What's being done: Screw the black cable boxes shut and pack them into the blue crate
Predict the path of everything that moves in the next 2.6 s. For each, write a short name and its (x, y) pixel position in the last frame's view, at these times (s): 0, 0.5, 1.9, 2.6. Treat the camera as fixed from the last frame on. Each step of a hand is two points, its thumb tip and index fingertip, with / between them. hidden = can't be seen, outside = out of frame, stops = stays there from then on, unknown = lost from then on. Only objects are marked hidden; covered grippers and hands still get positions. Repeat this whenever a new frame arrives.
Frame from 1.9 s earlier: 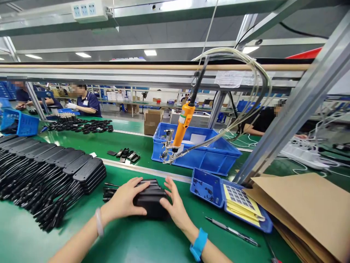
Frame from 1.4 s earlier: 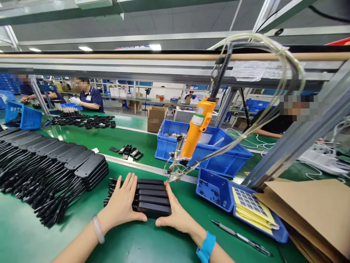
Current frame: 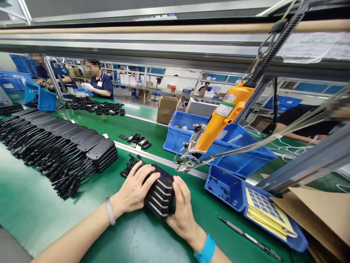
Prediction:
stack of black cable boxes: (159, 191) (120, 164) (162, 185) (165, 187)
left hand: (145, 191)/(161, 174) (119, 156)/(134, 154) (145, 181)/(165, 194) (152, 183)/(158, 184)
right hand: (167, 202)/(174, 183) (161, 198)/(162, 180) (163, 196)/(168, 179) (164, 199)/(179, 175)

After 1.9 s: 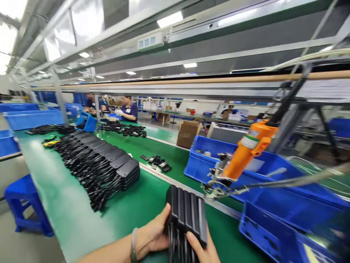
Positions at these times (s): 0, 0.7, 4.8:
stack of black cable boxes: (186, 215) (190, 218) (163, 259)
left hand: (169, 206)/(190, 227) (177, 209)/(182, 213) outside/(165, 227)
right hand: (188, 229)/(192, 210) (190, 232)/(206, 207) unknown

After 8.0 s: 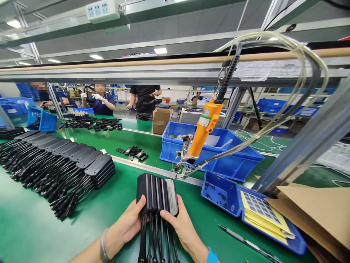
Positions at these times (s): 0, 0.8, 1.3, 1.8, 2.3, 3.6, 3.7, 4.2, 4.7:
left hand: (147, 195)/(153, 199) (149, 194)/(153, 196) (147, 193)/(150, 194) (143, 190)/(148, 189) (142, 190)/(153, 192) (150, 194)/(152, 197) (149, 194)/(151, 194) (141, 191)/(148, 191) (141, 189)/(146, 187)
right hand: (162, 209)/(168, 194) (164, 205)/(168, 192) (166, 204)/(167, 192) (164, 204)/(166, 192) (164, 204)/(167, 193) (168, 202)/(169, 193) stops

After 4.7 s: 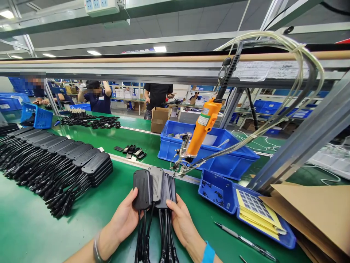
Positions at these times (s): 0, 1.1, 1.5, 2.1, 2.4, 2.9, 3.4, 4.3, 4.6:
stack of black cable boxes: (154, 191) (149, 198) (151, 197) (155, 196) (154, 196) (154, 195) (152, 196) (156, 194) (155, 193)
left hand: (139, 188)/(144, 185) (148, 198)/(142, 178) (156, 211)/(142, 180) (151, 203)/(146, 185) (147, 194)/(143, 185) (145, 192)/(139, 182) (148, 199)/(136, 179) (141, 187)/(140, 179) (143, 191)/(141, 178)
right hand: (167, 198)/(167, 190) (152, 215)/(161, 194) (165, 204)/(162, 188) (164, 203)/(162, 192) (167, 199)/(162, 198) (167, 201)/(164, 199) (165, 204)/(160, 202) (171, 200)/(160, 199) (171, 199)/(161, 198)

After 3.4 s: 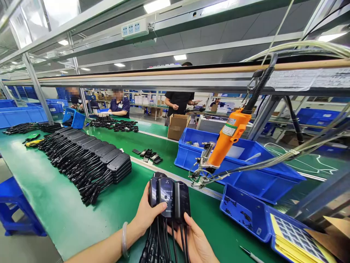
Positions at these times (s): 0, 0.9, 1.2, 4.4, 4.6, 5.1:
left hand: (166, 203)/(153, 181) (160, 190)/(157, 182) (161, 193)/(158, 181) unknown
right hand: (183, 211)/(176, 209) (190, 208)/(177, 205) (190, 207)/(178, 205) unknown

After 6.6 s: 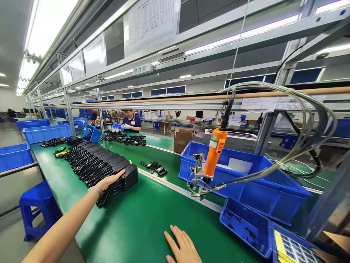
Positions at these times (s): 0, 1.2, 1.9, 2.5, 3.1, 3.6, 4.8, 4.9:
stack of black cable boxes: (128, 176) (190, 227) (196, 226) (196, 228) (197, 227) (196, 226) stops
orange electric screwdriver: (214, 153) (214, 153) (213, 152) (239, 141) (231, 147) (271, 129) (270, 150) (268, 125)
left hand: (125, 170)/(123, 177) (184, 219)/(187, 206) (189, 235)/(199, 221) (193, 235)/(198, 220) stops
right hand: (170, 259)/(163, 233) (196, 209)/(200, 236) (208, 147)/(204, 151) (245, 135)/(223, 143) (232, 144)/(220, 154) (271, 133)/(247, 133) (268, 153)/(241, 154) (267, 134)/(243, 134)

